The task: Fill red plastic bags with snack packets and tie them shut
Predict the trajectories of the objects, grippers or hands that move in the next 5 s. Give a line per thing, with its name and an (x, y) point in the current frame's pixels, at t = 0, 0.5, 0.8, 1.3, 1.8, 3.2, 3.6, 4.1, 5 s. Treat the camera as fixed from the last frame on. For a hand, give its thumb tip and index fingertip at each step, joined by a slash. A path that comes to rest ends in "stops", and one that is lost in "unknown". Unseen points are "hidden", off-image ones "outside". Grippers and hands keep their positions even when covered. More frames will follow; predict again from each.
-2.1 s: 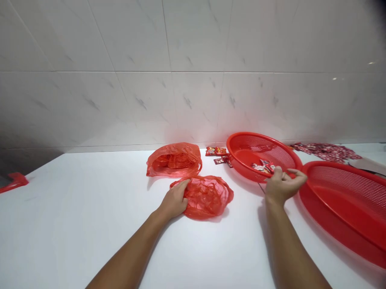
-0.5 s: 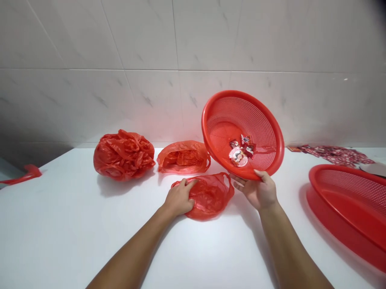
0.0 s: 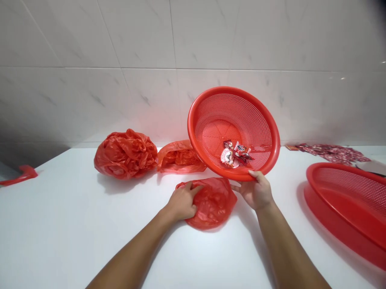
red plastic bag: (209, 204) (211, 208) (212, 199) (210, 191) (209, 192) (212, 184) (213, 183) (212, 185) (214, 186)
small red plastic basket: (233, 134) (220, 142) (221, 144) (223, 148) (224, 143) (269, 154) stops
bunch of snack packets: (235, 154) (226, 157) (221, 164) (213, 168) (206, 188) (206, 188) (206, 188) (208, 187) (220, 179)
left hand: (192, 207)/(203, 186) (191, 203)/(202, 184) (187, 196)/(196, 182) (185, 191)/(187, 173) (186, 191)/(188, 173) (214, 214)/(224, 208) (197, 185)/(195, 171) (184, 177)/(182, 182) (212, 146)/(217, 160)
right hand: (248, 171)/(240, 167) (232, 178)/(236, 185) (236, 180)/(241, 185) (237, 180)/(239, 178) (237, 177)/(240, 179) (263, 175)/(270, 176) (244, 171)/(245, 172) (237, 180)/(247, 186) (199, 180)/(199, 168)

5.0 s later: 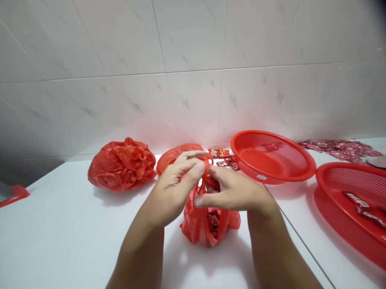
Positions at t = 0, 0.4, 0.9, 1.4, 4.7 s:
red plastic bag: (209, 221) (212, 212) (209, 195) (203, 223) hidden
bunch of snack packets: (213, 221) (220, 210) hidden hidden hidden
left hand: (205, 164)/(213, 177) (208, 176)/(210, 168) (214, 203)/(207, 156) (210, 178)/(218, 171) (158, 257)/(157, 225)
right hand: (194, 203)/(194, 185) (204, 168)/(212, 194) (207, 172)/(207, 184) (215, 172)/(209, 175) (182, 192)/(180, 174)

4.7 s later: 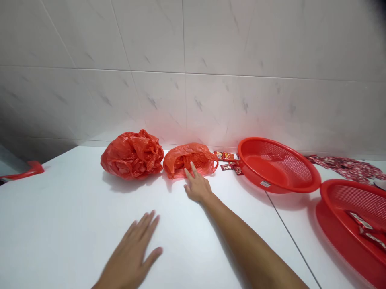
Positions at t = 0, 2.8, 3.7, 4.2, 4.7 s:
red plastic bag: hidden (212, 215) (233, 218) (237, 205) (224, 189)
open red bag holding spare bags: (189, 161) (180, 173) (186, 166) stops
left hand: (158, 245)/(160, 215) (192, 183)/(190, 174) (196, 186)/(195, 186) (232, 225)/(228, 196) (202, 187)/(201, 180)
right hand: (185, 187)/(185, 170) (270, 190)/(265, 186) (240, 182)/(240, 180) (247, 182)/(242, 191) (250, 182)/(250, 199)

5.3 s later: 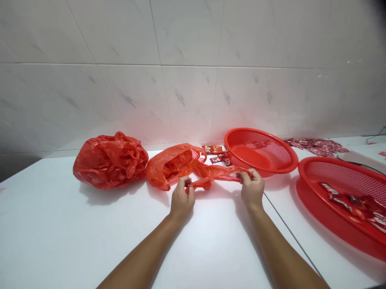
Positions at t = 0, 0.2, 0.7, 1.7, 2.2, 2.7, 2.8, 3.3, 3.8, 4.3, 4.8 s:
red plastic bag: (212, 175) (212, 181) (206, 177) (201, 187) (198, 189) (206, 188) (205, 186) (209, 190) (208, 195) (205, 195) (203, 194)
left hand: (190, 187)/(191, 182) (184, 186)/(189, 185) (189, 187)/(188, 188) (197, 192)/(190, 182) (201, 198)/(198, 192) (198, 192)/(193, 188) (190, 195)/(192, 188) (201, 193)/(195, 200) (193, 201)/(197, 182) (193, 203)/(199, 189) (177, 182)/(179, 185)
right hand: (241, 172)/(243, 179) (238, 174)/(242, 180) (231, 177)/(228, 171) (220, 182)/(219, 173) (194, 199)/(192, 203) (211, 193)/(214, 197) (207, 195)/(209, 193) (212, 201)/(208, 190) (212, 204)/(218, 199) (205, 199)/(202, 190) (208, 206)/(208, 183)

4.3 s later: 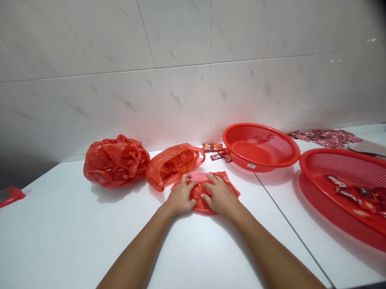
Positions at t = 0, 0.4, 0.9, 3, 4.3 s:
large red plastic basket: (349, 192) (349, 192) (349, 192) (316, 141) (204, 146)
red plastic bag: (204, 192) (202, 190) (205, 195) (201, 204) (200, 211)
bunch of snack packets: (356, 197) (356, 197) (356, 197) (306, 156) (205, 164)
left hand: (193, 200)/(199, 186) (176, 180)/(178, 183) (180, 176)/(180, 174) (175, 202)/(175, 186) (177, 199)/(170, 189)
right hand: (204, 195)/(201, 187) (207, 202)/(207, 180) (212, 193)/(211, 184) (346, 189)/(332, 182) (225, 181)/(226, 188)

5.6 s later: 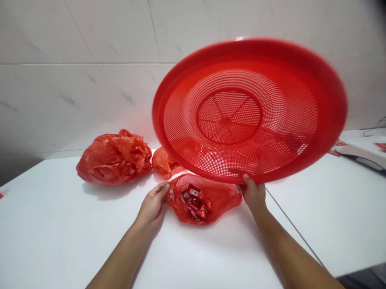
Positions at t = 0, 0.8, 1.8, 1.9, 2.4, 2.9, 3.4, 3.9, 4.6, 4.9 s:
large red plastic basket: (247, 111) (367, 172) (345, 170) stops
red plastic bag: (202, 200) (213, 196) (210, 197) (210, 199) (203, 195) (202, 177) (218, 184) (211, 190) (204, 194) (202, 196)
bunch of snack packets: (195, 203) (195, 203) (205, 203) (204, 202) (198, 202) hidden hidden hidden hidden hidden
left hand: (172, 186)/(171, 184) (180, 188)/(182, 186) (171, 190)/(167, 172) (170, 189)/(165, 172) (171, 179)/(163, 169) (179, 144)/(171, 136) (204, 162)/(202, 143) (210, 183)/(202, 147) (202, 151)/(213, 152) (205, 153)/(218, 155)
right hand: (243, 174)/(243, 179) (322, 177)/(321, 181) (242, 180)/(244, 185) (232, 183)/(248, 191) (229, 176)/(238, 185) (228, 140)/(223, 128) (198, 165)/(211, 174) (205, 155)/(204, 171) (205, 156)/(204, 166) (204, 157)/(199, 166)

